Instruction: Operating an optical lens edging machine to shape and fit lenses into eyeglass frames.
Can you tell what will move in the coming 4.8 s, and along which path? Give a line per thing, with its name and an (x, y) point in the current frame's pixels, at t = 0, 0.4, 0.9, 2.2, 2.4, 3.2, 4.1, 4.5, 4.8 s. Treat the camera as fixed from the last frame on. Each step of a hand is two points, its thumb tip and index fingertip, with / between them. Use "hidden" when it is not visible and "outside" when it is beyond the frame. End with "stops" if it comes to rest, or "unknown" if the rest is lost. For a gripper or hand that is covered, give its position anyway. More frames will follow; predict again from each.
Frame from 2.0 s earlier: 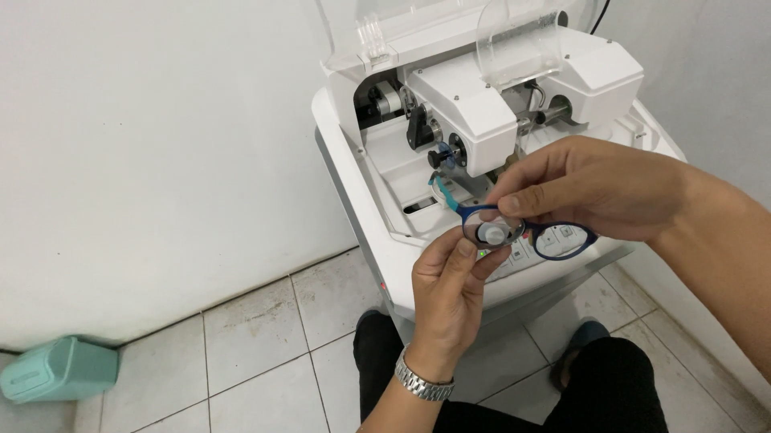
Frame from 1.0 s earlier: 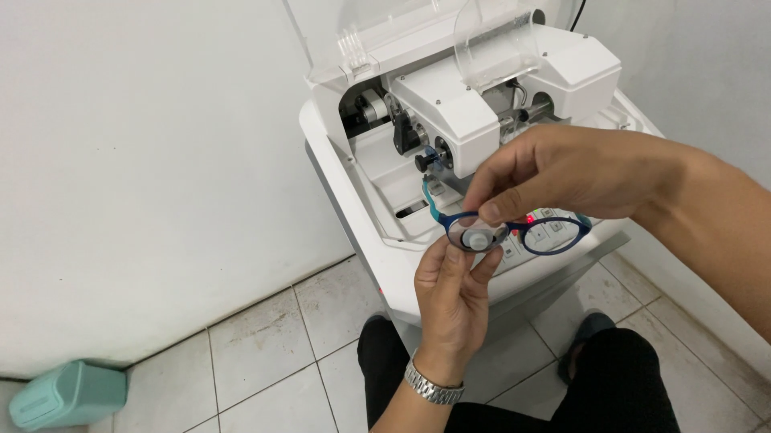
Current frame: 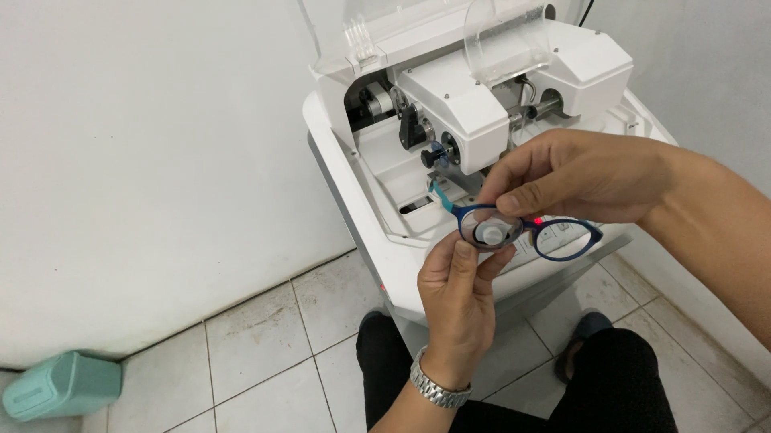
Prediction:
blue eyeglass frame with teal temples: (528, 225) (530, 225) (530, 224) (534, 225) (535, 225) (540, 228) stops
clear lens with white blocking cup: (489, 231) (493, 230) (492, 228) (499, 229) (499, 228) (502, 233) (508, 230) stops
left hand: (465, 243)/(479, 223) (468, 245)/(481, 226) (467, 243)/(479, 227) (473, 243)/(483, 226) (473, 242)/(488, 227) (477, 245)/(490, 225) stops
right hand: (502, 210)/(480, 218) (504, 211)/(482, 215) (506, 207)/(484, 216) (511, 207)/(493, 219) (512, 208)/(494, 218) (514, 211)/(499, 224) (520, 208)/(499, 215) stops

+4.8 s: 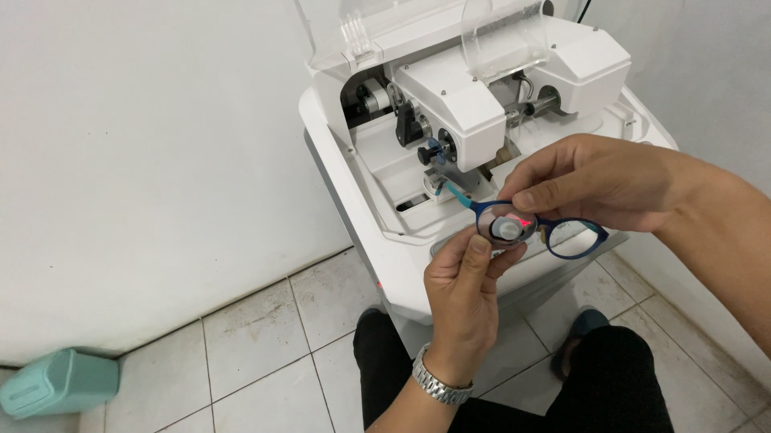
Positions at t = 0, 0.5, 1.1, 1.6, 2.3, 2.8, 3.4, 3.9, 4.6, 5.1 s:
blue eyeglass frame with teal temples: (542, 224) (520, 222) (331, 190) (347, 181) (355, 184) (358, 186) (361, 187) (362, 186) stops
clear lens with white blocking cup: (506, 226) (503, 229) (518, 149) hidden hidden hidden hidden hidden hidden hidden
left hand: (480, 241)/(493, 224) (483, 243)/(488, 230) (287, 244)/(286, 229) (304, 224)/(308, 210) (321, 223)/(320, 209) (327, 221)/(334, 205) (332, 220)/(334, 204) (333, 220)/(337, 203) (338, 217)/(347, 200) (339, 216)/(346, 200)
right hand: (517, 204)/(496, 213) (496, 254)/(501, 224) (515, 144)/(518, 130) (510, 148)/(509, 138) (506, 149)/(501, 148) (505, 150)/(507, 141) (504, 150)/(499, 141) (504, 149)/(503, 141) (510, 146)/(506, 137) (507, 149)/(499, 146)

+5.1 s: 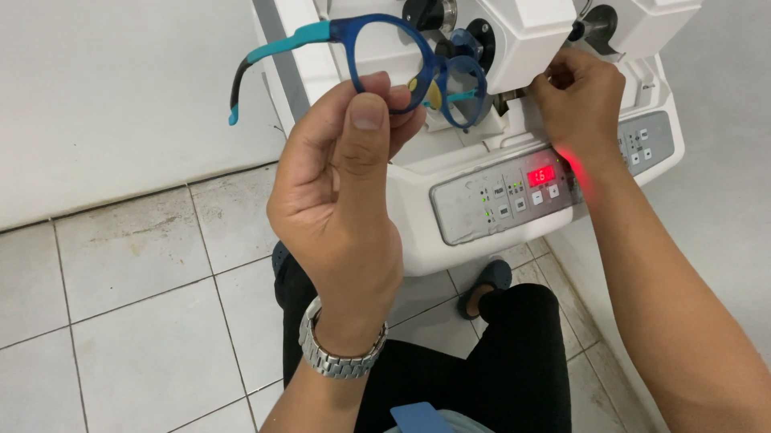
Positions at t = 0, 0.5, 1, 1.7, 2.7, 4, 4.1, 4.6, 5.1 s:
blue eyeglass frame with teal temples: (437, 66) (434, 67) (431, 68) (435, 68) (436, 68) (440, 70) (440, 71) (447, 70) (485, 108)
clear lens with white blocking cup: hidden hidden (557, 71) hidden hidden hidden hidden hidden (596, 58)
left hand: (367, 116)/(372, 87) (365, 118)/(364, 85) (366, 118)/(372, 87) (369, 116)/(376, 88) (371, 118)/(376, 88) (376, 116)/(379, 88) (376, 116)/(378, 88) (381, 115)/(388, 91) (428, 122)/(435, 109)
right hand: (539, 79)/(531, 72) (541, 83)/(524, 85) (537, 83)/(545, 60) (536, 83)/(548, 69) (537, 76)/(556, 55) (540, 81)/(529, 85) (539, 81)/(525, 78) (552, 76)/(537, 79) (606, 63)/(608, 43)

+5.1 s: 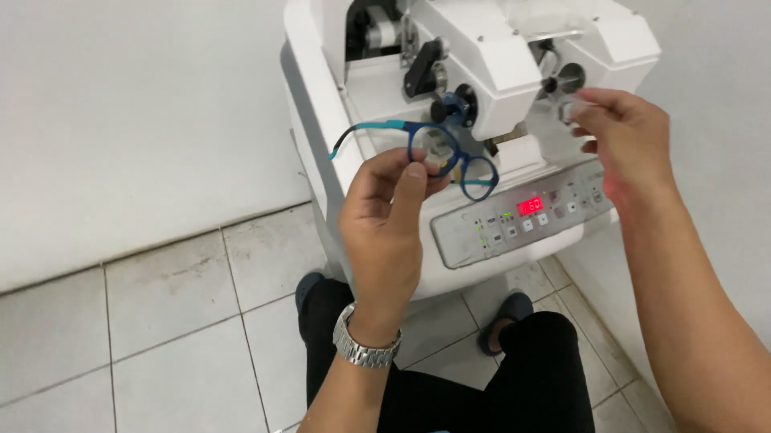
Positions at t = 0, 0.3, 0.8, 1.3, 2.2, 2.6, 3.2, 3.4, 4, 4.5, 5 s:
blue eyeglass frame with teal temples: (461, 159) (485, 166) (482, 176) (498, 187) (507, 191) (509, 191) (514, 191) (513, 191) (507, 185) (504, 196) (516, 191)
clear lens with white blocking cup: (570, 112) (509, 141) (467, 160) (475, 170) (482, 180) (485, 180) (489, 178) (488, 179) (482, 172) (477, 187) (488, 186)
left hand: (420, 170)/(426, 161) (441, 173)/(447, 163) (439, 176)/(447, 165) (457, 182)/(457, 167) (460, 189)/(463, 169) (463, 190)/(466, 170) (469, 188)/(468, 172) (465, 187)/(465, 174) (461, 183)/(462, 169) (450, 188)/(455, 172) (462, 184)/(464, 169)
right hand: (577, 116)/(578, 100) (520, 137)/(512, 117) (480, 158)/(459, 130) (498, 164)/(470, 136) (502, 169)/(486, 160) (503, 170)/(487, 160) (504, 169)/(488, 163) (504, 172)/(487, 165) (506, 186)/(493, 177) (503, 194)/(490, 192) (515, 193)/(503, 189)

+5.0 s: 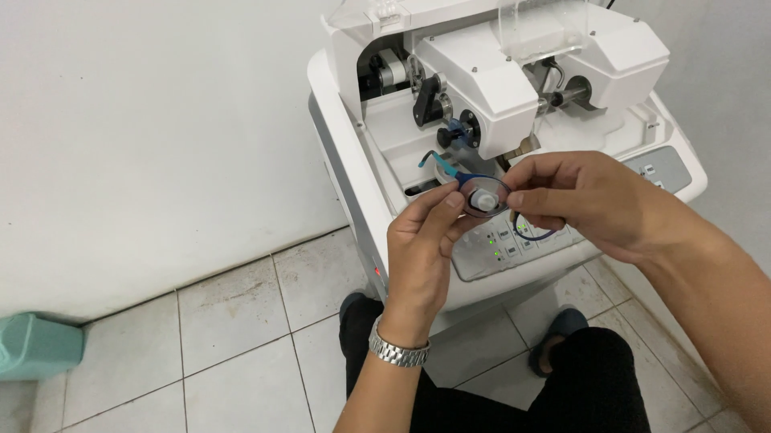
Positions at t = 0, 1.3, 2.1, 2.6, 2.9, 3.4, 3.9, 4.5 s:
blue eyeglass frame with teal temples: (510, 201) (515, 203) (528, 205) (531, 208) (533, 202) (530, 202) (530, 205) (544, 199)
clear lens with white blocking cup: (483, 198) (486, 199) (494, 200) (498, 204) (501, 203) (495, 203) (496, 207) (508, 201)
left hand: (456, 199)/(459, 184) (462, 200)/(463, 187) (469, 202)/(469, 188) (472, 204)/(476, 193) (470, 208)/(472, 191) (464, 205)/(475, 194) (466, 203)/(483, 195) (475, 208)/(484, 194)
right hand: (510, 203)/(500, 199) (508, 194)/(502, 205) (518, 215)/(500, 202) (522, 220)/(512, 212) (527, 200)/(507, 201) (522, 196)/(498, 196) (524, 201)/(496, 199) (531, 189)/(506, 195)

